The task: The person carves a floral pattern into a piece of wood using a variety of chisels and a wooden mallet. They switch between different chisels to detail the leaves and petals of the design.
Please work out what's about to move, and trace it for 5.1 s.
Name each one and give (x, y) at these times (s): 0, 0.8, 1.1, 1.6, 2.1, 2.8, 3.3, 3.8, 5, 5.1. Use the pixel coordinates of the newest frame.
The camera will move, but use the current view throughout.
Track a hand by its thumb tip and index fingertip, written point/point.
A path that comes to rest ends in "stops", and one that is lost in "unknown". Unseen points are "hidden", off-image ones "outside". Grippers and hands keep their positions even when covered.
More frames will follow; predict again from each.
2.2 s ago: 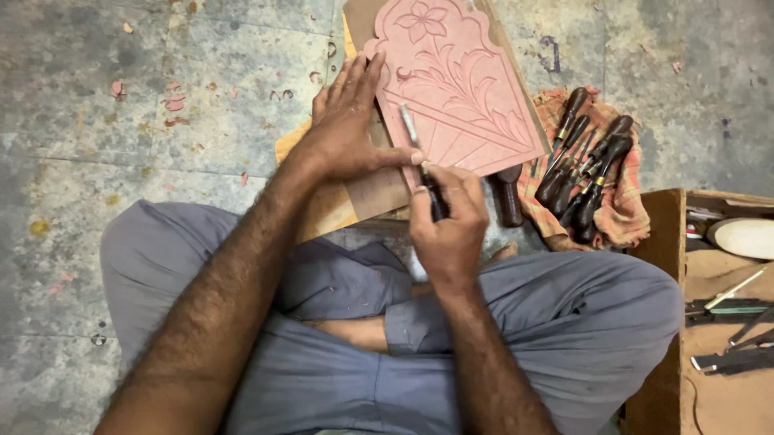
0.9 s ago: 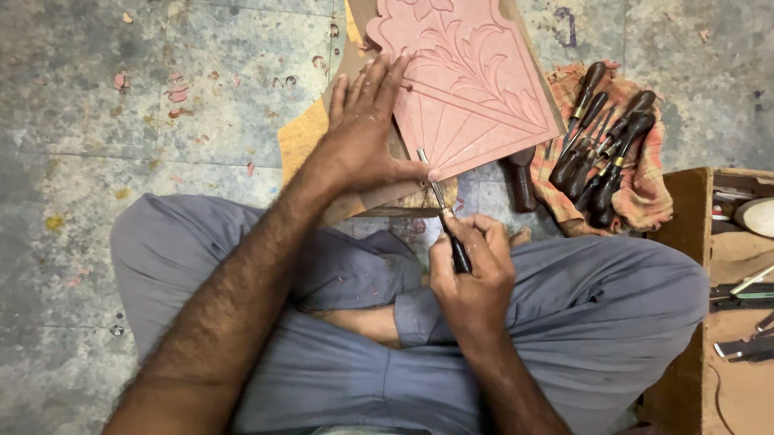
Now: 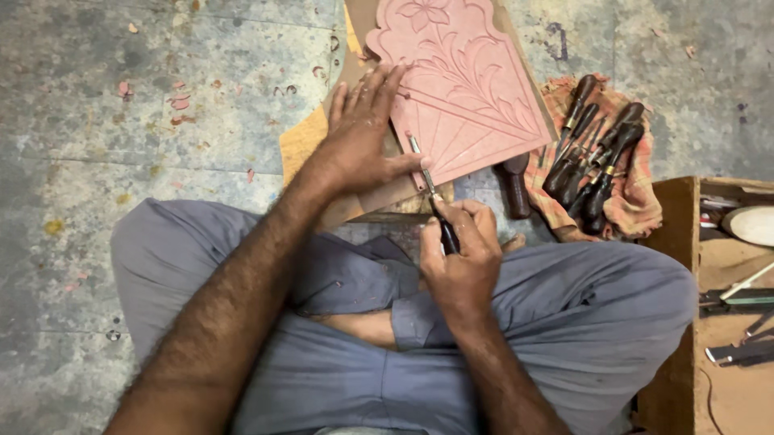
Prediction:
black-handled carving chisel: (435, 201) (427, 184) (428, 181) (427, 181) (412, 154) (492, 181) (461, 208) (450, 228) (447, 222) (446, 219)
left hand: (423, 169)/(400, 64) (421, 160)/(391, 56) (419, 155)/(393, 58) (419, 160)/(389, 57) (413, 141)/(385, 54) (414, 145)/(424, 111) (376, 118)/(337, 46) (432, 202)/(407, 74) (429, 196)/(394, 70) (430, 193)/(397, 69)
right hand: (435, 221)/(440, 200) (425, 209)/(432, 187) (425, 204)/(431, 182) (425, 207)/(432, 186) (414, 177)/(420, 155) (496, 203)/(506, 183) (464, 230)/(473, 207) (446, 253)/(455, 232) (448, 243)/(454, 221) (448, 242)/(454, 220)

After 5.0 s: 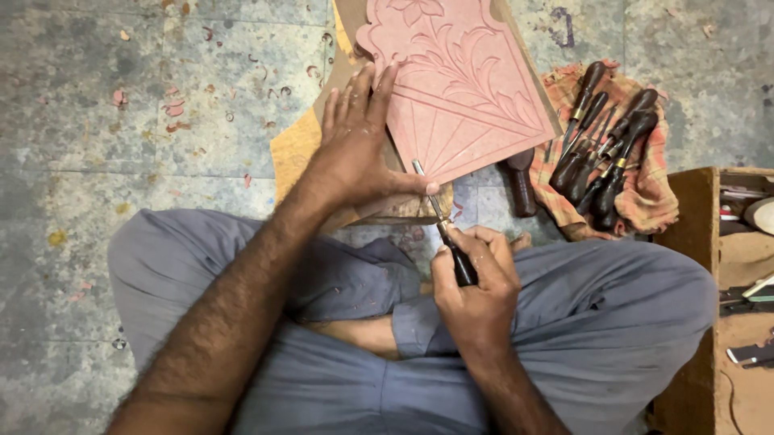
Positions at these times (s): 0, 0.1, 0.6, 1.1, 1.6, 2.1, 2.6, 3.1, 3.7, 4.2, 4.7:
black-handled carving chisel: (444, 226) (442, 222) (442, 217) (442, 219) (431, 186) (432, 197) (431, 194) (430, 197) (431, 192) (420, 164) (466, 165)
left hand: (427, 197)/(386, 62) (427, 193)/(389, 61) (425, 185)/(387, 57) (425, 188)/(388, 59) (420, 158)/(377, 39) (424, 170)/(379, 43) (419, 164)/(378, 44) (420, 166)/(379, 43) (422, 164)/(378, 41) (411, 131)/(374, 33) (401, 114)/(374, 30)
right hand: (445, 248)/(451, 225) (445, 247)/(451, 224) (445, 242)/(450, 219) (444, 245)/(450, 221) (431, 212)/(438, 190) (434, 225)/(441, 203) (429, 219)/(435, 197) (429, 221)/(436, 198) (429, 219)/(437, 197) (419, 183)/(425, 162) (468, 182)/(474, 159)

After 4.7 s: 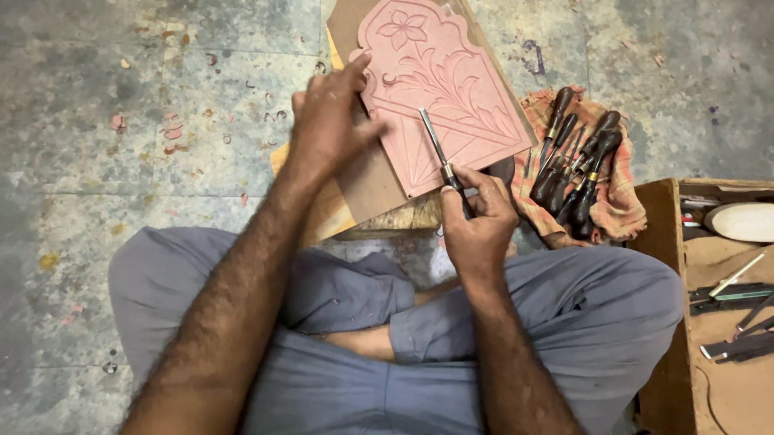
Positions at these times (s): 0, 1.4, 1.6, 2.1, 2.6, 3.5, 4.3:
black-handled carving chisel: (447, 172) (413, 137) (421, 125) (429, 124) (488, 209) (555, 179) (553, 178)
pink carved panel on backing board: (438, 99) (438, 99) (438, 99) (438, 99) (438, 99) (429, 88) (426, 85)
left hand: (388, 130)/(363, 58) (323, 108)/(322, 91) (325, 109)/(322, 90) (327, 114)/(322, 90) (354, 124)/(346, 95) (435, 187)/(413, 165) (461, 202)/(412, 159)
right hand: (450, 186)/(454, 167) (429, 150)/(421, 137) (441, 136)/(430, 124) (450, 130)/(437, 122) (518, 196)/(502, 192) (585, 190)/(572, 181) (584, 192)/(572, 183)

